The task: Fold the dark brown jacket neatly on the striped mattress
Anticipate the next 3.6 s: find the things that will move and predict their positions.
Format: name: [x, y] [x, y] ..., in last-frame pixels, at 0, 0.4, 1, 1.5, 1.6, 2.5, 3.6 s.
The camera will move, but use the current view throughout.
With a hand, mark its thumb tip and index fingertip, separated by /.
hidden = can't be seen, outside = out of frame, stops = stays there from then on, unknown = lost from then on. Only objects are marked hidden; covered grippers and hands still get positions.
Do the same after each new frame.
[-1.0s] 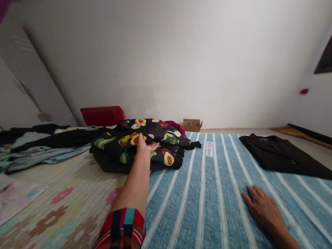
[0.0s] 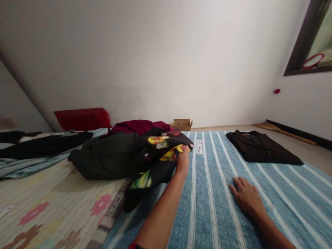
black fruit-print jacket: [169, 168] [186, 177] [191, 177] [191, 176] [190, 176] [190, 180] [193, 186]

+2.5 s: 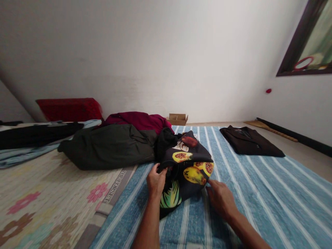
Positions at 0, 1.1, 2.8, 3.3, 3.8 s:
black fruit-print jacket: [185, 169] [188, 173] [199, 176] stops
left hand: [165, 166]/[161, 163] [168, 168]/[166, 160] [175, 171]/[178, 164] [174, 171]/[175, 172] [176, 169]/[178, 170]
right hand: [209, 187]/[206, 183] [206, 196]/[200, 193] [227, 192]/[227, 185] stops

